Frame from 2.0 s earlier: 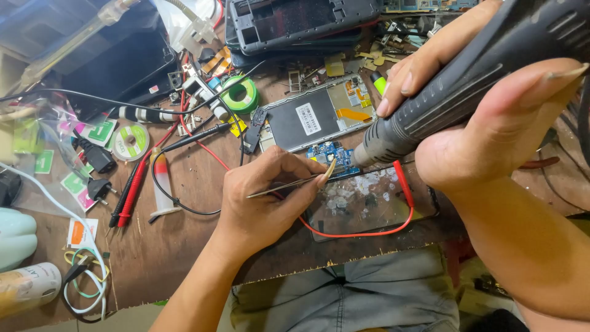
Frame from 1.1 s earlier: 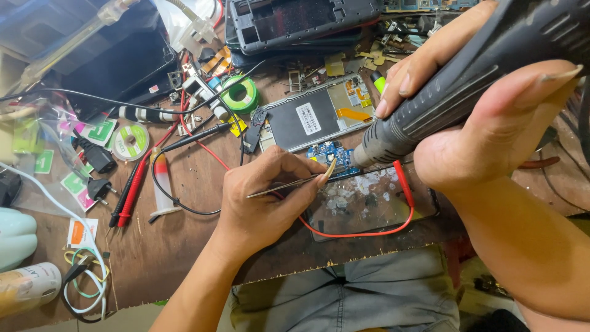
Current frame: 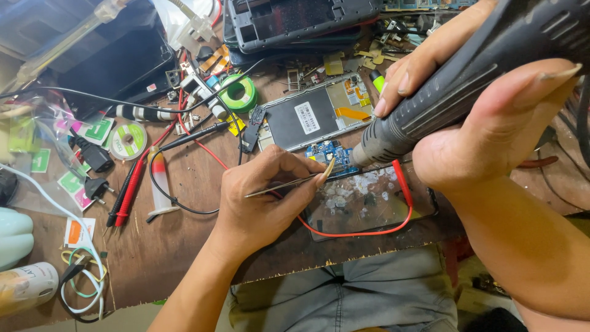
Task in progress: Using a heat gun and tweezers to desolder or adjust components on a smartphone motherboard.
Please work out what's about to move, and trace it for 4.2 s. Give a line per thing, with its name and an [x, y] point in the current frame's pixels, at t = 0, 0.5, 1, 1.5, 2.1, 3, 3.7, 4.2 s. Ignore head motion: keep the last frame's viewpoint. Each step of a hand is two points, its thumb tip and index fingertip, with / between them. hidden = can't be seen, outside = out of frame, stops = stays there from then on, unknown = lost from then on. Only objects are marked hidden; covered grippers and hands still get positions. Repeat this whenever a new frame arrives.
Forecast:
right hand: [525, 54]/[422, 92] [525, 65]/[420, 91] [537, 57]/[426, 89] [533, 58]/[427, 93] [536, 66]/[425, 89] [532, 56]/[431, 89] [534, 51]/[431, 89] [533, 57]/[432, 89]

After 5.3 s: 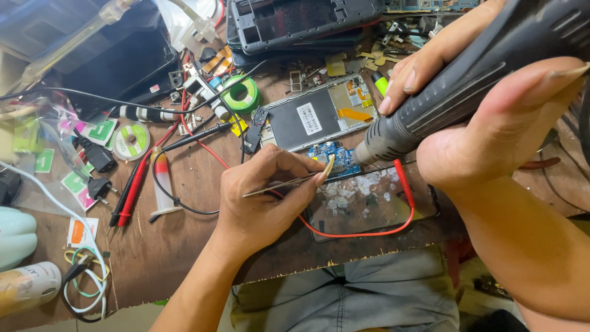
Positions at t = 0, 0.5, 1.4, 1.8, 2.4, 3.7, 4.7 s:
metal tweezers: [289, 183] [285, 182] [275, 179] [282, 181] [290, 184] stops
left hand: [321, 177]/[309, 177] [320, 175]/[304, 178] [313, 167]/[298, 172] [319, 173]/[302, 176] [323, 179]/[308, 179] stops
right hand: [541, 61]/[427, 94] [538, 75]/[426, 93] [535, 66]/[427, 89] [540, 58]/[430, 88] [538, 62]/[426, 89] [531, 66]/[428, 87] [538, 64]/[426, 86]

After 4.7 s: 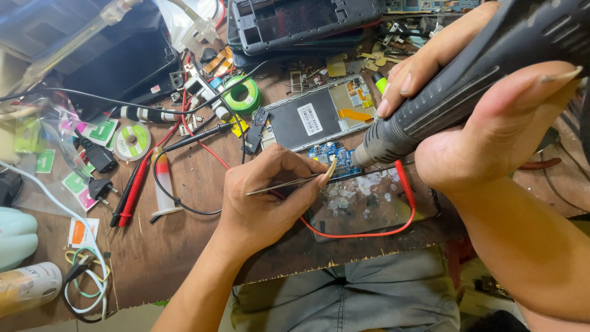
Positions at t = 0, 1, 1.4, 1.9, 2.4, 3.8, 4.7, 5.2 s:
right hand: [539, 64]/[426, 87] [542, 60]/[423, 92] [544, 59]/[430, 94] [539, 63]/[422, 96] [551, 64]/[423, 97] [541, 67]/[428, 91] [550, 62]/[421, 97] [547, 64]/[431, 95]

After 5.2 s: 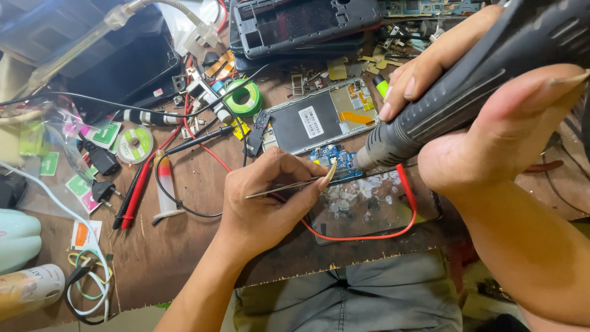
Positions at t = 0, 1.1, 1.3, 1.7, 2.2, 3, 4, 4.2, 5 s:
black hot air gun: [474, 85] [469, 87] [473, 86] [473, 86] [472, 85] [471, 86] [471, 86] [471, 86] [486, 76]
right hand: [541, 72]/[430, 99] [539, 75]/[425, 97] [540, 70]/[433, 94] [536, 69]/[434, 95] [539, 67]/[429, 101] [530, 73]/[430, 102] [534, 73]/[429, 103] [537, 72]/[429, 101] [554, 63]/[499, 45]

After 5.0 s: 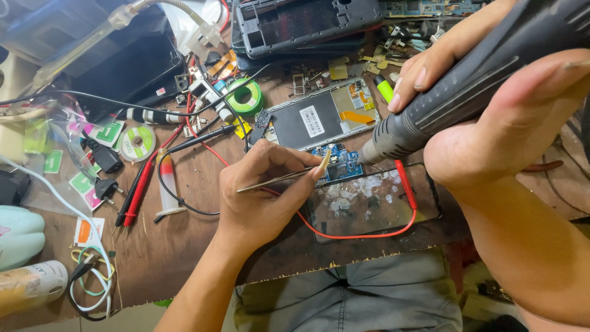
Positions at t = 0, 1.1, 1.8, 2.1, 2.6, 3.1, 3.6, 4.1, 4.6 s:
black hot air gun: [482, 75] [477, 81] [480, 79] [475, 78] [460, 80] [467, 80] stops
metal tweezers: [283, 177] [276, 174] [270, 166] [270, 169] [280, 170] stops
left hand: [318, 168]/[304, 172] [309, 167]/[292, 171] [305, 168]/[286, 160] [305, 168]/[286, 166] [310, 168]/[289, 169] [311, 168]/[291, 173] stops
right hand: [547, 61]/[495, 44] [543, 65]/[433, 94] [544, 63]/[462, 68] [529, 57]/[462, 64] [524, 71]/[453, 64] [520, 68]/[456, 71] [525, 64]/[454, 75] [523, 66]/[450, 78] [534, 62]/[450, 78]

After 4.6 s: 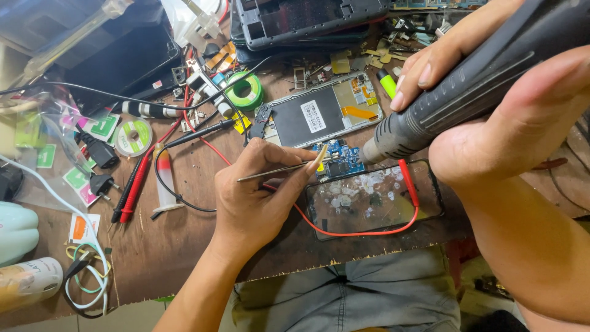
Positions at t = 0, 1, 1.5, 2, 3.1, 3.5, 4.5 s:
black hot air gun: [490, 71] [479, 75] [473, 79] [469, 80] [478, 77] stops
right hand: [567, 49]/[464, 70] [537, 69]/[466, 63] [536, 75]/[424, 87] [533, 66]/[422, 91] [549, 71]/[451, 80] [541, 77]/[420, 93] [543, 63]/[431, 92]

